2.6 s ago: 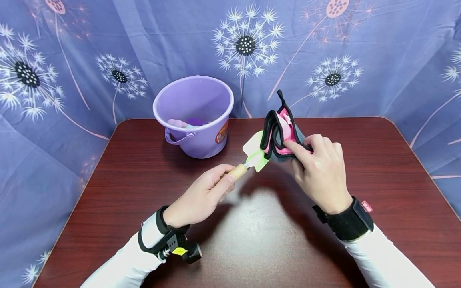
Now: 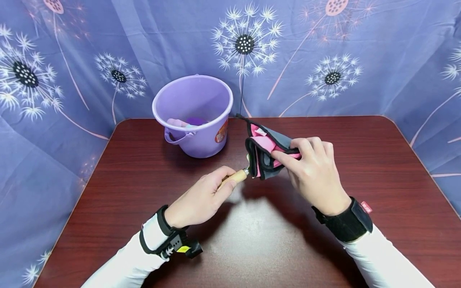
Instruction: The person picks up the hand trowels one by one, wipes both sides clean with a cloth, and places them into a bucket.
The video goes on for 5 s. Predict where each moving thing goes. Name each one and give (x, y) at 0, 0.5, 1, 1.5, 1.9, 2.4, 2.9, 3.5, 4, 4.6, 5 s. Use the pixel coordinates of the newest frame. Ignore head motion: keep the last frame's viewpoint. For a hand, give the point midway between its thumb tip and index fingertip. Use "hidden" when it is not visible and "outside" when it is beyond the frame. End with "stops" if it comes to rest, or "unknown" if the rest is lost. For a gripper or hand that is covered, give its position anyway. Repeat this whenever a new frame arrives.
green hand trowel with wooden handle: (246, 172) (247, 169) (246, 167) (245, 165) (240, 162) (236, 159) (235, 159) (235, 165) stops
gray and pink cloth with black trim: (269, 151) (279, 143) (279, 141) (271, 146) (262, 152) (259, 153) (258, 157) (261, 158) (271, 149) (277, 145) (280, 143)
left hand: (241, 182) (241, 181) (240, 178) (239, 177) (236, 174) (230, 172) (229, 172) (232, 176) stops
right hand: (282, 154) (290, 148) (291, 151) (280, 158) (273, 162) (269, 164) (269, 165) (271, 164) (283, 154) (288, 149) (291, 148)

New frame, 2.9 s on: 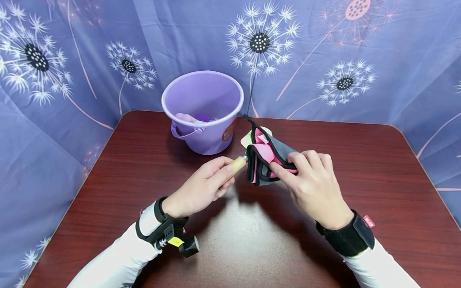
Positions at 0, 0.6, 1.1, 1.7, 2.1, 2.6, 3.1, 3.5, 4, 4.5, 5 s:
green hand trowel with wooden handle: (245, 158) (246, 165) (250, 166) (248, 167) (247, 168) (246, 168) (245, 168) (244, 168) (239, 163) (224, 140) (202, 107)
gray and pink cloth with black trim: (269, 158) (272, 159) (282, 151) (288, 147) (291, 146) stops
left hand: (239, 171) (241, 176) (242, 177) (239, 177) (238, 177) (237, 178) (235, 178) (233, 178) (231, 171) (214, 152) (196, 116)
right hand: (280, 167) (283, 166) (293, 156) (299, 152) (302, 151) (304, 149) (307, 149) (309, 149) stops

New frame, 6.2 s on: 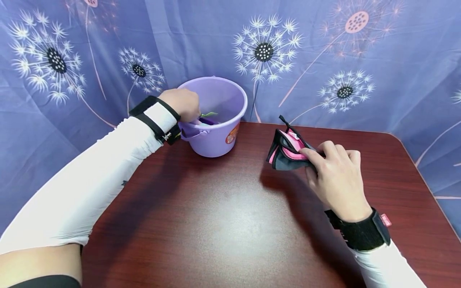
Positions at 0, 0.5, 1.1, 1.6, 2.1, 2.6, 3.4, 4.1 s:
left hand: (196, 117) (198, 121) (200, 121) (202, 118) (201, 93) (207, 108) (225, 175) (226, 185)

